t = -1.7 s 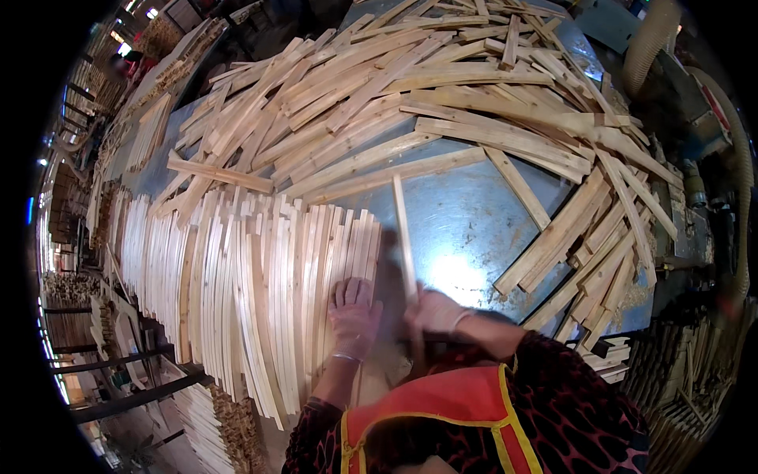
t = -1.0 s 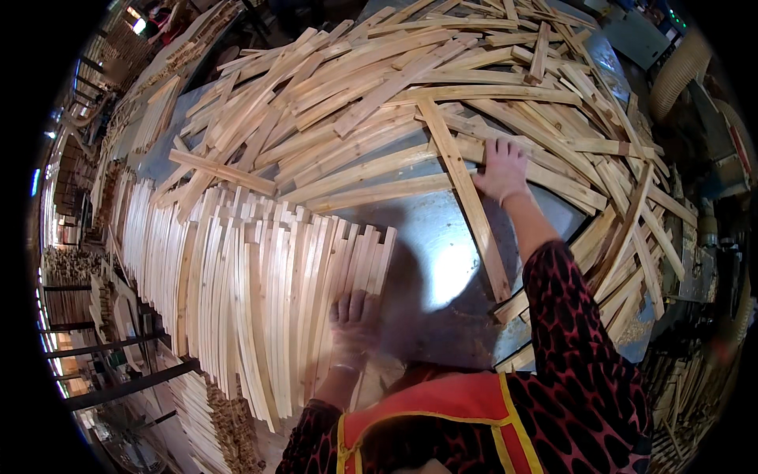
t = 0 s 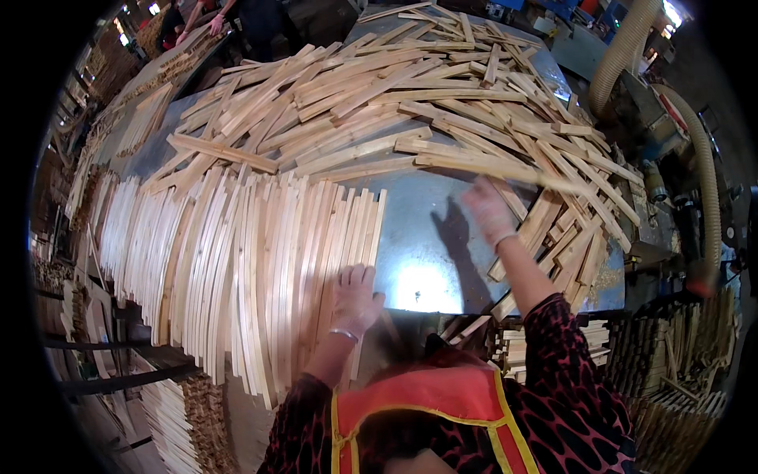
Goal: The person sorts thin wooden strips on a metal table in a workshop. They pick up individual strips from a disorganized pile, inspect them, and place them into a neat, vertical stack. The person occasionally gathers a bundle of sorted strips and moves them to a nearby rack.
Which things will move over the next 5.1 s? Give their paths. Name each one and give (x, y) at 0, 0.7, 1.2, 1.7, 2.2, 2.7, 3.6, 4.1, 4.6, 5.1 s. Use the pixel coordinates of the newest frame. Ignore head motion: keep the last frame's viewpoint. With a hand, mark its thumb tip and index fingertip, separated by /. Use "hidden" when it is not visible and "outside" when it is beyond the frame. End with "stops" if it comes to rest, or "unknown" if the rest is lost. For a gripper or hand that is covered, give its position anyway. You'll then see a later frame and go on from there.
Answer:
flat tan wooden strip: (442, 201) (419, 226) (367, 267) (367, 267) hidden hidden hidden hidden hidden hidden
pale wooden strip: (468, 155) (468, 155) (446, 146) (388, 279) (375, 268) (375, 268) hidden hidden hidden hidden
knotty yellowish wooden strip: hidden hidden hidden hidden (492, 127) (460, 171) (379, 270) (379, 270) (386, 283) (348, 257)
pale wooden strip: hidden hidden hidden hidden hidden (342, 154) (337, 159) (403, 135) (422, 269) (381, 276)
left hand: (375, 298)/(365, 275) (392, 290)/(374, 275) (368, 309)/(356, 282) (375, 304)/(360, 280) (376, 300)/(372, 280) (376, 306)/(371, 285) (380, 303)/(378, 282) (385, 304)/(377, 283) (392, 320)/(394, 305) (358, 306)/(357, 280)
right hand: (451, 197)/(460, 182) (407, 225)/(410, 218) (455, 164)/(457, 148) (382, 291)/(391, 290) (470, 134)/(479, 108) (455, 175)/(457, 180) (399, 160)/(399, 141) (449, 192)/(444, 174) (433, 343)/(446, 306) (394, 347)/(388, 330)

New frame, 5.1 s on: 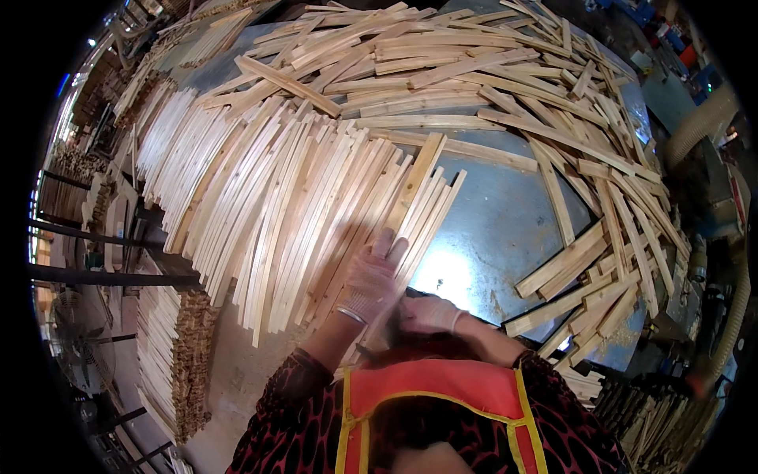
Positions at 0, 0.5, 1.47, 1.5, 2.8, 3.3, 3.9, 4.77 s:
knotty yellowish wooden strip: (396, 219) (379, 234) hidden hidden hidden hidden hidden hidden
flat tan wooden strip: (462, 147) (448, 150) (432, 243) (428, 242) hidden hidden hidden hidden
flat wooden strip: hidden hidden (524, 171) (524, 171) (524, 171) (513, 93) (429, 260) (429, 260)
left hand: (386, 271)/(396, 245) (369, 263)/(362, 235) (425, 297)/(424, 270) (421, 297)/(422, 271) (428, 291)/(429, 261) (421, 296)/(424, 269) (432, 291)/(433, 261) (423, 293)/(426, 259)
right hand: (405, 324)/(407, 305) (478, 165)/(481, 141) (434, 302)/(426, 286) (452, 268)/(450, 252) (486, 164)/(489, 171) (508, 103)/(502, 102) (430, 335)/(425, 328) (488, 256)/(485, 260)

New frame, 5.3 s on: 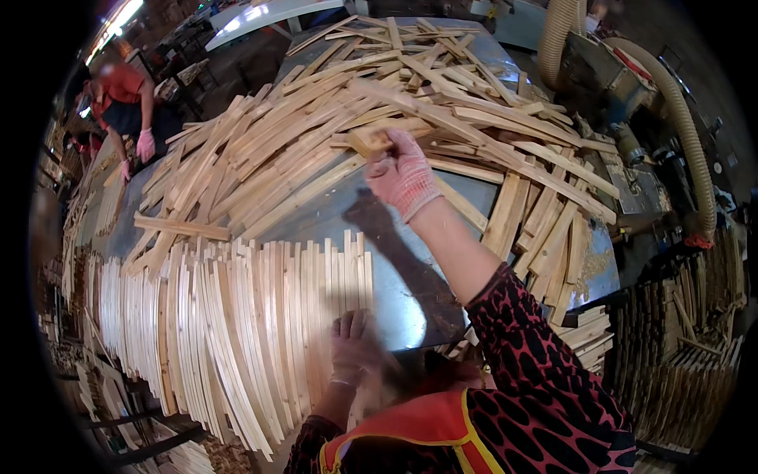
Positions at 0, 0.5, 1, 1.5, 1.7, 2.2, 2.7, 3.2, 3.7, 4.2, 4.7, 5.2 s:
long broad wooden strip: (385, 136) (380, 118) (379, 159) hidden hidden hidden hidden hidden hidden hidden hidden hidden
broad pale wooden strip: hidden (430, 90) (437, 95) (414, 266) (333, 277) (310, 315) hidden hidden hidden hidden hidden hidden
thin wooden strip: hidden hidden hidden hidden hidden (426, 177) (302, 308) hidden hidden hidden hidden hidden
bundle of pale wooden strips: hidden hidden hidden hidden hidden hidden (233, 342) (239, 349) (208, 350) (210, 368) stops
yellowish wooden strip: hidden (426, 186) (426, 186) (426, 186) (426, 186) (426, 186) (426, 186) (426, 186) (426, 186) (426, 183) (437, 224) (382, 307)
left hand: (380, 343)/(371, 318) (379, 339)/(373, 316) (377, 342)/(375, 320) (381, 331)/(368, 315) (363, 317)/(360, 308) (330, 365)/(323, 367) (269, 388)/(240, 372) (240, 377)/(228, 382) (210, 373)/(202, 373) (404, 381)/(381, 350) (380, 366)/(367, 345) (399, 361)/(382, 333)
right hand: (393, 130)/(391, 134) (371, 206)/(370, 190) (457, 139)/(454, 143) (396, 365)/(389, 365) (383, 378)/(385, 372) (443, 200)/(441, 190) (304, 330)/(307, 306) (255, 377)/(273, 348) (215, 374)/(217, 348) (405, 212)/(392, 196) (436, 235)/(444, 226) (391, 303)/(387, 298)

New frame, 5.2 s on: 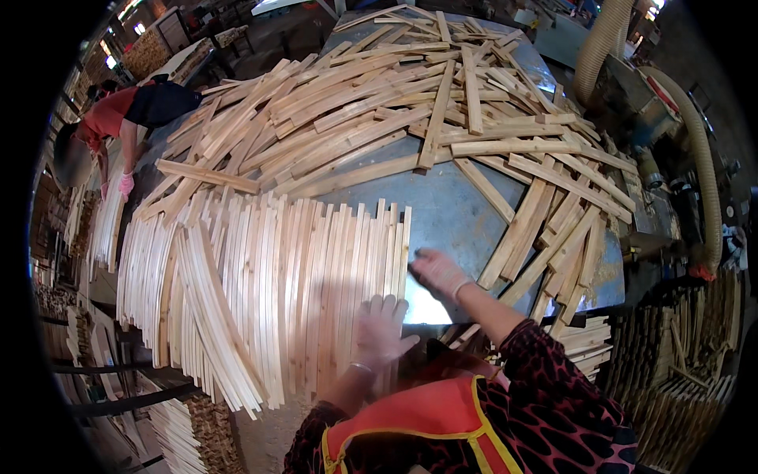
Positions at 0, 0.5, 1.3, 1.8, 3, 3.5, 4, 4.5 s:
tan wooden strip: (515, 147) (452, 135) (408, 280) (406, 269) hidden hidden hidden hidden
pair of wooden strips: hidden hidden hidden (353, 154) (459, 258) (314, 306) hidden hidden
pale wooden strip: hidden hidden hidden hidden hidden hidden (491, 135) (503, 163)
left hand: (415, 336)/(402, 306) (405, 336)/(403, 311) (425, 325)/(411, 294) (416, 324)/(412, 303) (441, 326)/(419, 294) (331, 355)/(305, 333) (384, 315)/(365, 289) (378, 317)/(365, 299)
right hand: (414, 278)/(411, 273) (454, 124)/(452, 127) (416, 292)/(416, 297) (365, 132)/(365, 139) (464, 271)/(453, 268) (312, 321)/(324, 308) (462, 146)/(468, 130) (507, 169)/(498, 155)

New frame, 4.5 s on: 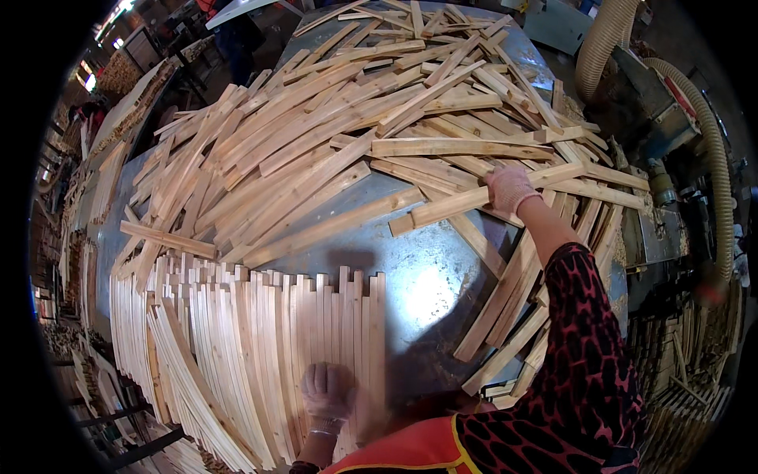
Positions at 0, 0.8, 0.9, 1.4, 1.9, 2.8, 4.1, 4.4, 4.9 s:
pale wooden strip: (488, 196) (324, 370) (302, 370) hidden hidden hidden hidden hidden hidden
knotty yellowish wooden strip: hidden hidden hidden (443, 164) (431, 192) (432, 299) (378, 343) hidden hidden
pair of wooden strips: hidden hidden hidden hidden hidden hidden (410, 221) (391, 296) (359, 370)
left hand: (353, 388)/(338, 374) (345, 439)/(318, 415) (335, 438)/(305, 415) (299, 402)/(284, 387) (301, 405)/(281, 387) (328, 409)/(302, 386) (377, 391)/(356, 369) (403, 404)/(368, 365) (362, 465)/(348, 434)
right hand: (494, 204)/(483, 184) (322, 371)/(330, 361) (309, 379)/(318, 366) (417, 174)/(426, 154) (403, 201)/(396, 200) (427, 303)/(412, 296) (439, 251)/(424, 221) (381, 306)/(387, 282) (359, 417)/(376, 383)

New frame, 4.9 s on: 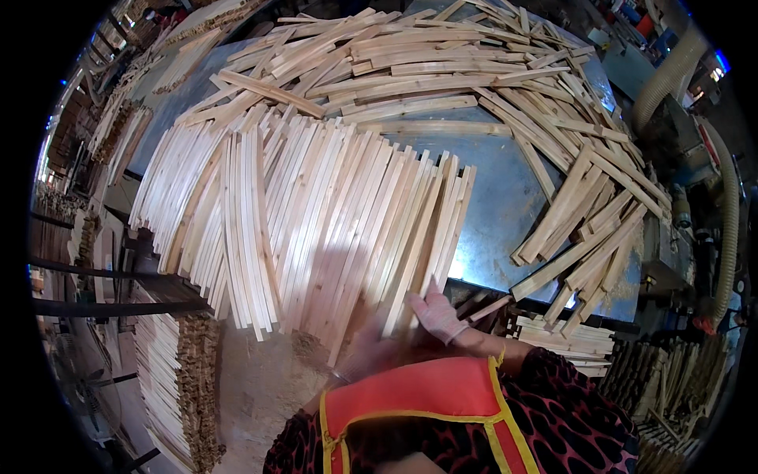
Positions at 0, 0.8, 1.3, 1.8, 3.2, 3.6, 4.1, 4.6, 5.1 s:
tan wooden strip: (554, 207) (544, 185) (410, 229) hidden hidden hidden hidden hidden hidden
pale wooden strip: hidden hidden hidden (514, 125) (414, 227) hidden hidden hidden hidden
pinkish wooden strip: hidden hidden hidden hidden (459, 151) (455, 136) (456, 246) (417, 242) hidden
long tan wooden strip: hidden hidden hidden hidden (439, 73) (439, 73) (439, 73) (439, 73) (442, 55)
left hand: (398, 344)/(395, 307) (377, 275)/(371, 245) (396, 279)/(379, 245) (386, 272)/(390, 247) (402, 263)/(399, 233) (398, 264)/(398, 239) (410, 261)/(401, 230) (413, 261)/(407, 236) (415, 254)/(417, 229)
right hand: (410, 293)/(433, 270) (528, 180)/(543, 163) (394, 256)/(396, 247) (509, 127)/(519, 114) (422, 268)/(421, 257) (461, 153)/(464, 136) (454, 251)/(459, 246) (430, 255)/(424, 253) (417, 90)/(424, 93)

